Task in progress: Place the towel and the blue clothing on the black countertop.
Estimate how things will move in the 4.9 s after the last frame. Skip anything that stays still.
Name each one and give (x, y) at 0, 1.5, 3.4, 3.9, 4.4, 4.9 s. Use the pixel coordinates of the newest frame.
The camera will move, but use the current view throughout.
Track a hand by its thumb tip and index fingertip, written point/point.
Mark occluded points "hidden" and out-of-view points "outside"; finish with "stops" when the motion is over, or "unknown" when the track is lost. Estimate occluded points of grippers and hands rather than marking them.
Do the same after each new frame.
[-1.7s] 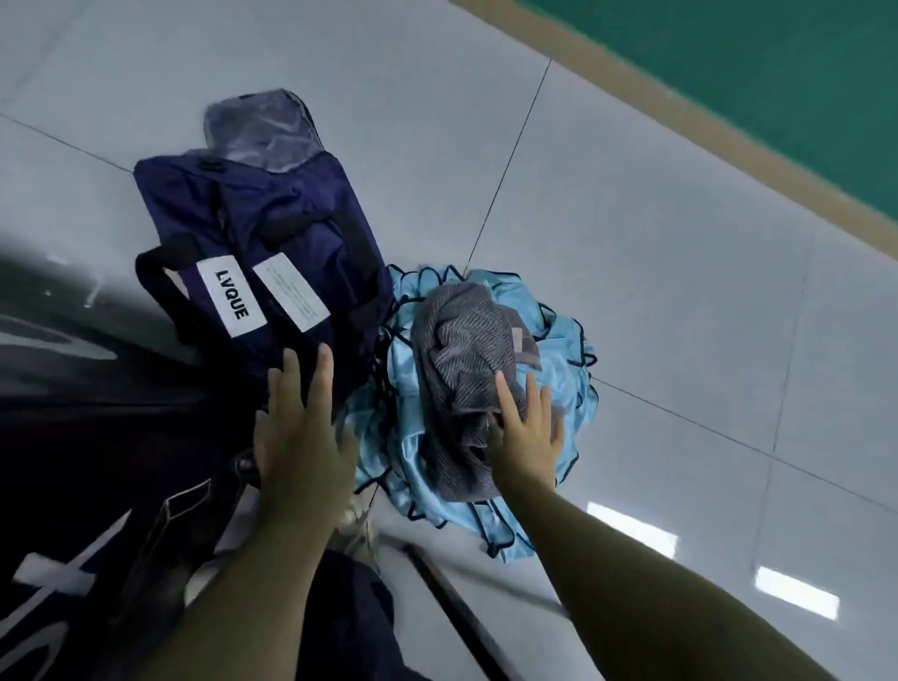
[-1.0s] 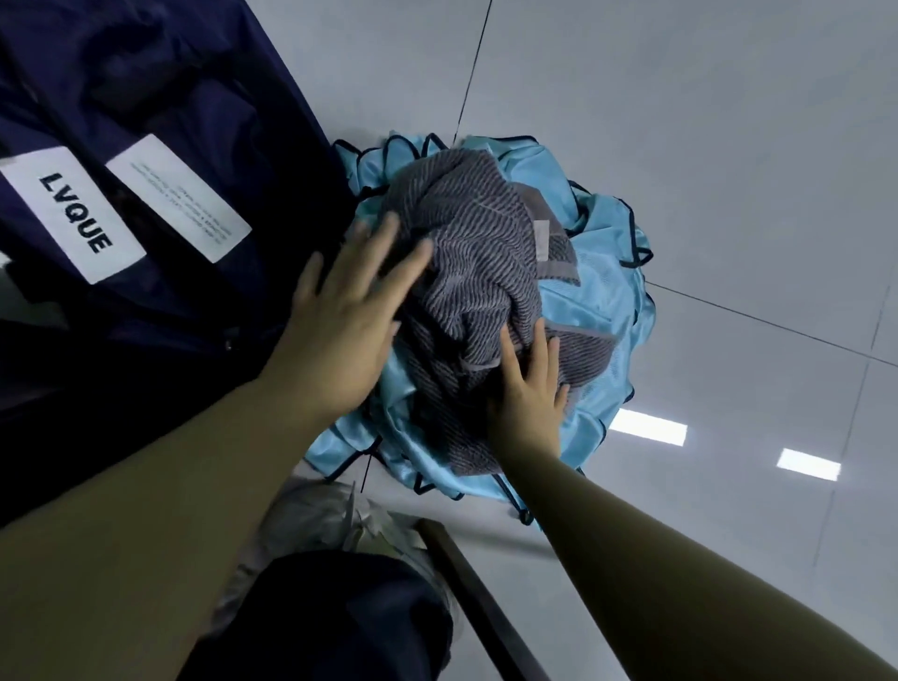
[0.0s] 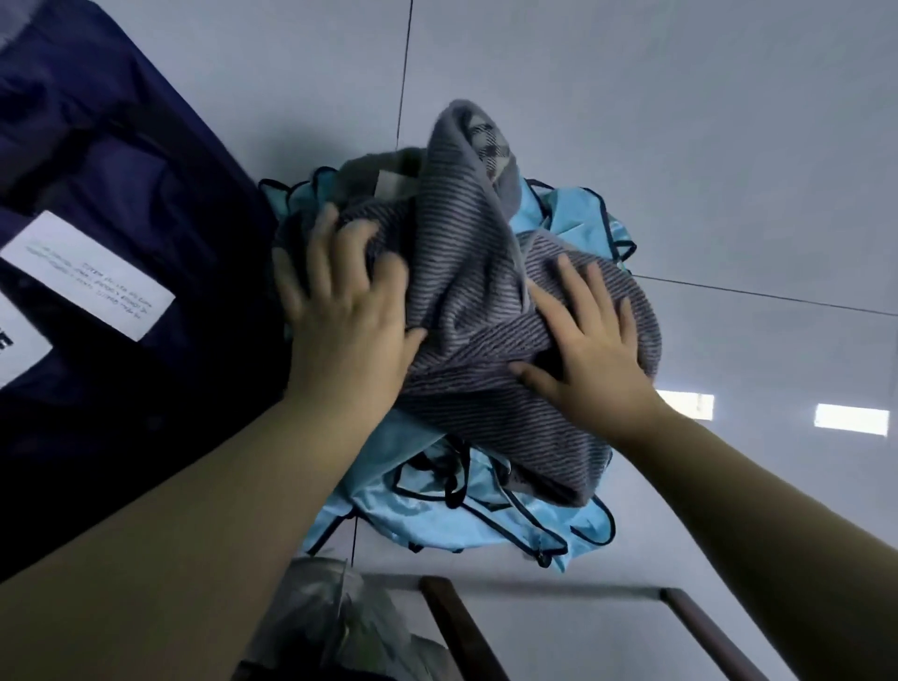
gray striped towel: (470, 330) (444, 364) (397, 399) (317, 444) hidden hidden
light blue satin clothing: (449, 484) (412, 241) (350, 240) (249, 111) hidden hidden
left hand: (419, 336)/(393, 289) (427, 445)/(335, 359) (385, 459)/(365, 384) unknown
right hand: (506, 363)/(529, 269) (536, 356)/(474, 229) (448, 386)/(420, 333) unknown

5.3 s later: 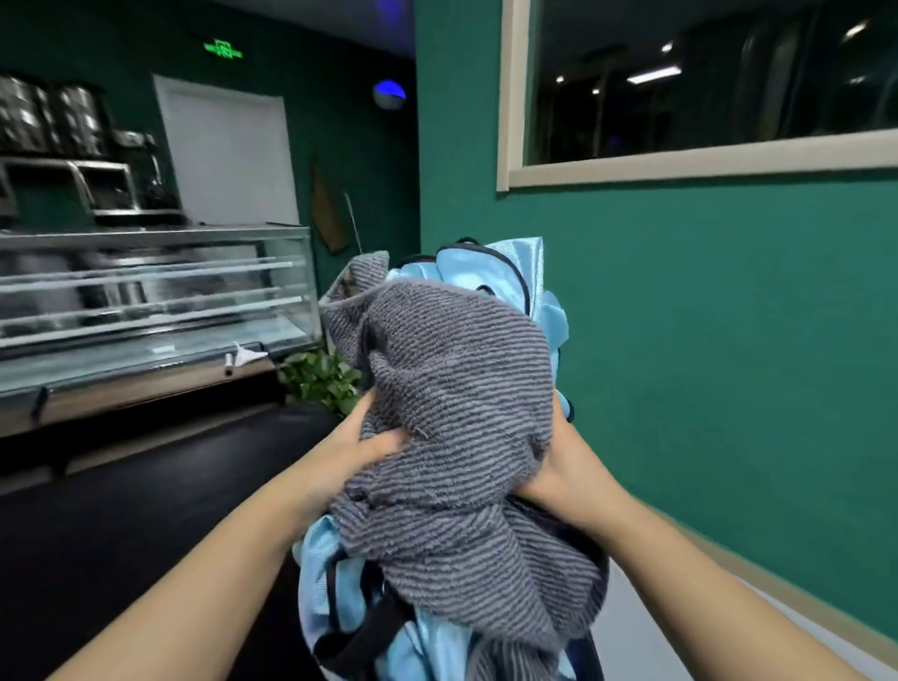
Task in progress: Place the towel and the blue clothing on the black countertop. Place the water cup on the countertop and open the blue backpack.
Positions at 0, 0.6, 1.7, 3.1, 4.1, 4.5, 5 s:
gray striped towel: (456, 435) (193, 524) (235, 566) (288, 487) stops
light blue satin clothing: (421, 639) outside outside (331, 594) (294, 541) stops
left hand: (392, 476)/(385, 380) (138, 541)/(147, 494) (193, 614)/(194, 578) (381, 577)/(344, 534) outside outside outside
right hand: (474, 459)/(505, 351) (205, 538)/(219, 451) (307, 558)/(332, 545) (407, 542)/(408, 511) outside outside outside

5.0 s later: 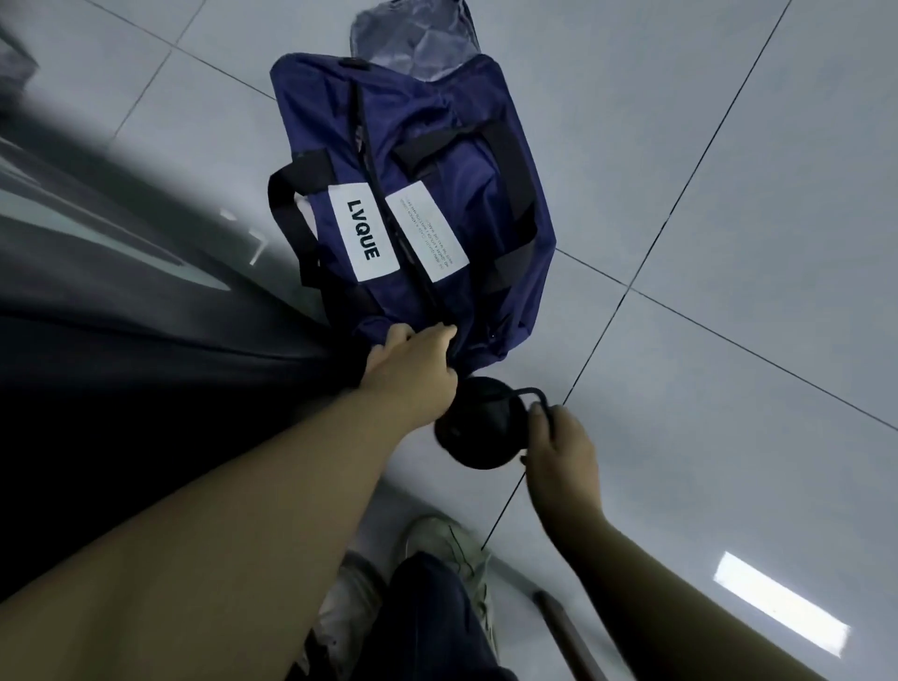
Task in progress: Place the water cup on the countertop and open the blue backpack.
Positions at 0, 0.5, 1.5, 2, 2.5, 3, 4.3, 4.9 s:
black water cup: (483, 421) (551, 391) hidden hidden hidden hidden hidden hidden
left hand: (447, 362)/(454, 312) (462, 370)/(442, 358) unknown
right hand: (535, 401)/(528, 434) (610, 382)/(591, 407) unknown

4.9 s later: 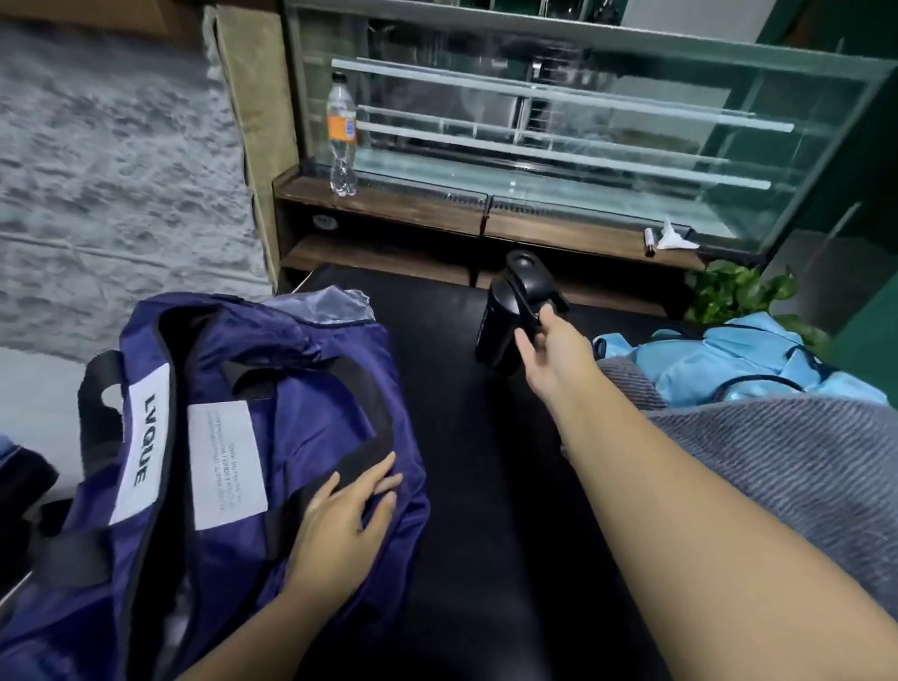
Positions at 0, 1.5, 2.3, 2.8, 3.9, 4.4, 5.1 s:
navy blue duffel backpack: (224, 484) (223, 490) (209, 514) (212, 605) (261, 537) (276, 538) (271, 525)
black water cup: (511, 316) (496, 303) stops
left hand: (391, 492)/(395, 447) (373, 498)/(384, 461) (229, 583)/(238, 574) outside (199, 556)/(218, 432) (254, 474)/(268, 400) (235, 425)/(236, 400)
right hand: (534, 308)/(530, 311) (496, 372)/(480, 378) (359, 531)/(354, 557) (350, 497)/(369, 467) (426, 484)/(492, 448) (343, 558)/(397, 525) (345, 524)/(376, 428)

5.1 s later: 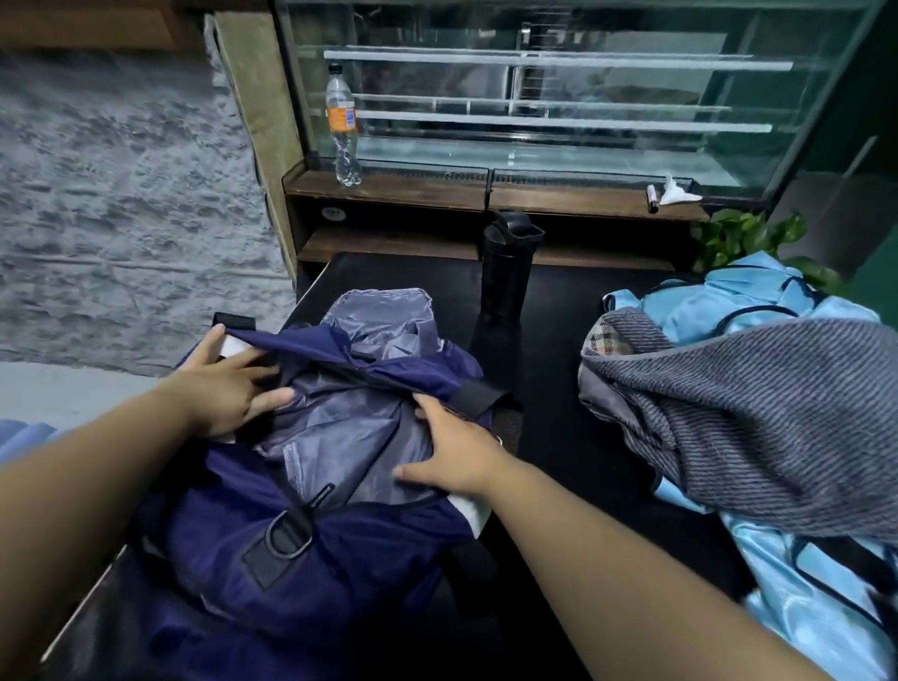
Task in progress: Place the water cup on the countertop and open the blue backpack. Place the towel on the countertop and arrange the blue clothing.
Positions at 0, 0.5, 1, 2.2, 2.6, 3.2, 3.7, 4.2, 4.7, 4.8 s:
navy blue duffel backpack: (330, 477) (336, 487) (318, 494) (307, 501) (301, 498) (298, 490) (293, 500) (307, 514) (289, 509) (281, 497)
left hand: (288, 396)/(284, 376) (364, 472)/(368, 410) (339, 525)/(381, 482) (475, 527)/(515, 468) (482, 500)/(418, 467) (446, 448)/(422, 457) (470, 480)/(446, 433) (483, 561)/(478, 479) (483, 565)/(480, 463) (500, 560)/(501, 465)
right hand: (394, 469)/(411, 388) (426, 414)/(424, 363) (401, 466)/(382, 435) (738, 482)/(735, 428) (511, 447)/(483, 485) (517, 392)/(476, 445) (503, 423)/(444, 452) (466, 447)/(505, 393) (496, 418)/(503, 396) (553, 413)/(559, 383)

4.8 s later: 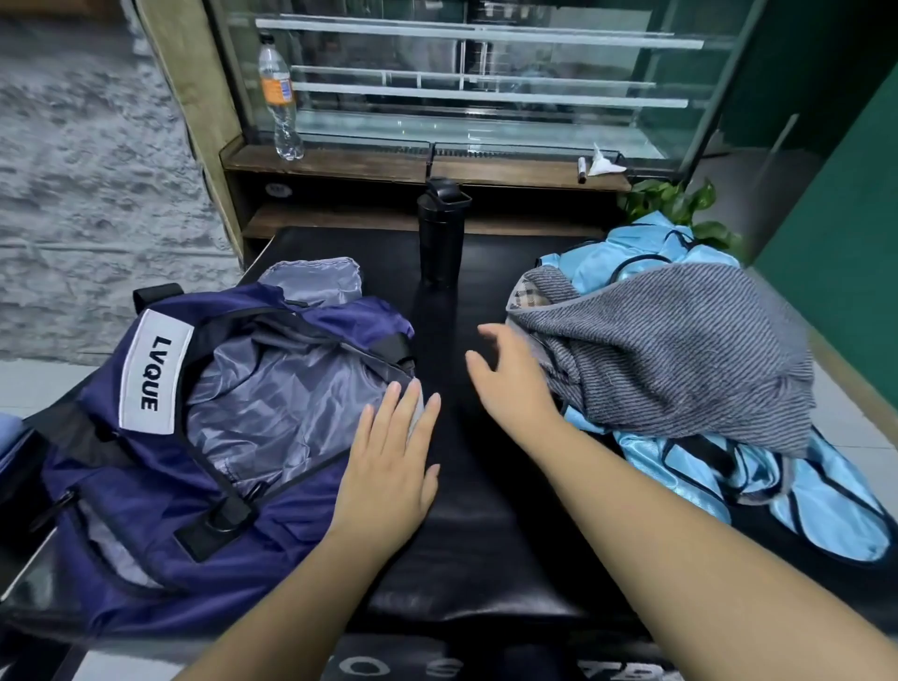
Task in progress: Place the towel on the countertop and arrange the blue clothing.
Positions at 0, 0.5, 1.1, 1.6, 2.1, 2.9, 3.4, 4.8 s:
gray striped towel: (673, 351) (663, 344) (722, 420) (559, 428) (501, 478) (514, 403) (431, 260) (502, 302)
light blue satin clothing: (709, 461) (709, 461) (709, 461) (709, 461) (709, 461) (698, 369) (688, 356) (733, 376)
left hand: (429, 481)/(426, 400) (459, 463)/(445, 396) (628, 411)/(580, 281) (616, 271)/(643, 194) (492, 452)/(495, 461) (478, 378)/(494, 329) (397, 254)/(398, 206) (738, 456)/(727, 415)
right hand: (469, 352)/(477, 328) (665, 382)/(685, 381) outside (797, 238)/(837, 154) (556, 468)/(556, 452) (601, 450)/(565, 447) (602, 455)/(552, 455) (715, 400)/(735, 412)

